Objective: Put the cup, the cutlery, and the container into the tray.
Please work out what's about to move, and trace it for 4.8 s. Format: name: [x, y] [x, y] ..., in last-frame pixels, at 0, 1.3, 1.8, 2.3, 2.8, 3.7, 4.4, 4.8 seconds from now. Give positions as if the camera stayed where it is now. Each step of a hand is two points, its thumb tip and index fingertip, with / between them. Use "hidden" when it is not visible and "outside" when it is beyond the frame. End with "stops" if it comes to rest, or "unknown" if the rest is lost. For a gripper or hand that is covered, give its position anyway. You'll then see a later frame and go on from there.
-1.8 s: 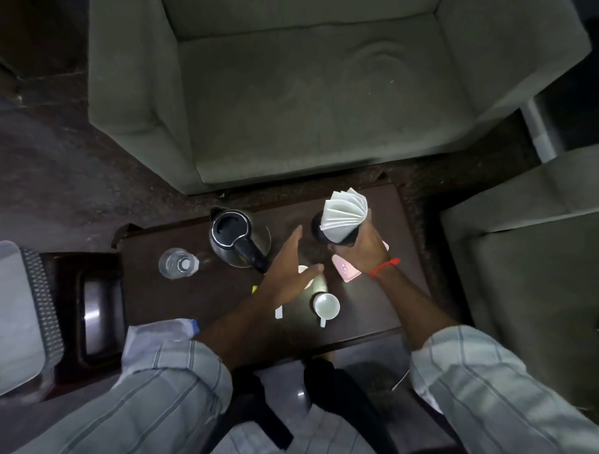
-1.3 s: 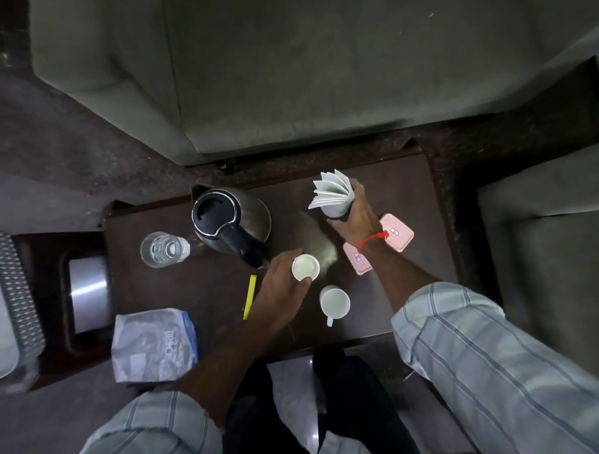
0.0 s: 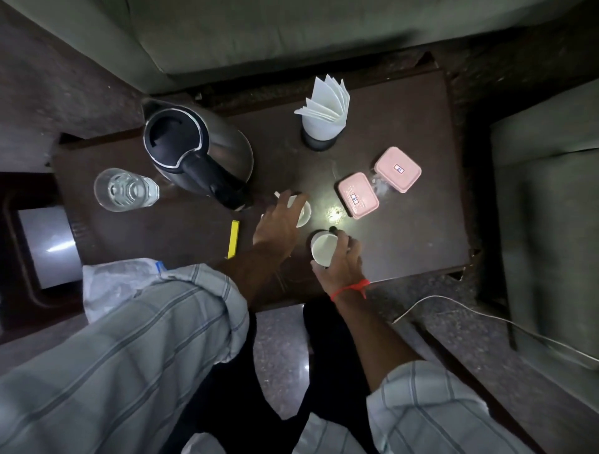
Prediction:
white cup: [298, 212] outside outside outside outside stops
white cup: [325, 248] outside outside outside stops
yellow stick packet: [233, 240] [233, 240] [233, 240] [233, 240] [233, 240] [235, 232] [95, 290] outside
white stick packets: [259, 241] [259, 241] [259, 241] [259, 241] [259, 241] [265, 237] [142, 269] outside
left hand: [295, 226]/[306, 197] outside outside outside [27, 334]/outside [242, 238]/[228, 236] [99, 292]/[105, 289] outside
right hand: [312, 263]/[337, 232] outside outside outside [74, 312]/[80, 290] [262, 232]/[284, 224] [146, 269]/[141, 269] outside

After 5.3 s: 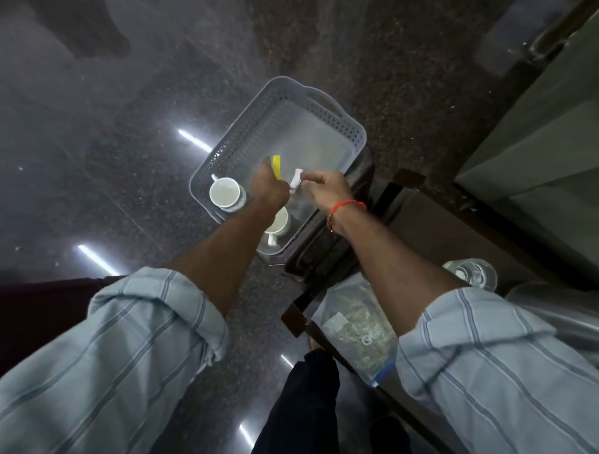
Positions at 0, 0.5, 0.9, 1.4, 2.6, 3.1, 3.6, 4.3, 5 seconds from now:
small pink container: outside outside outside outside [405, 289] [296, 120] [305, 122] stops
small pink container: outside outside outside outside [443, 304] [339, 130] [333, 143] stops
clear zip bag with blue seal: [358, 328] [358, 328] [358, 328] [358, 328] [358, 328] [358, 328] [358, 328] [367, 324] [398, 282]
left hand: [281, 188]/[276, 166] [336, 200]/[343, 182] outside/[531, 448] outside [436, 308]/[397, 247] [316, 131]/[282, 95] [323, 130]/[291, 104] [325, 133]/[325, 109] [385, 309]/[359, 284]
right hand: [305, 186]/[302, 178] [381, 254]/[374, 244] outside outside [438, 332]/[456, 302] [335, 157]/[349, 127] [328, 162]/[342, 143] [371, 337]/[405, 322] [407, 306]/[414, 290]

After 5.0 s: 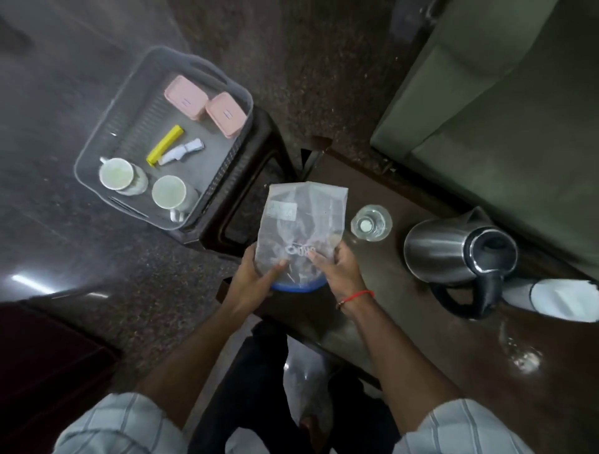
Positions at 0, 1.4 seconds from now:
clear zip bag with blue seal: [299, 235] [165, 114]
left hand: [285, 260]/[267, 244] [156, 146]/[151, 123]
right hand: [307, 254]/[312, 238] [189, 140]/[194, 109]

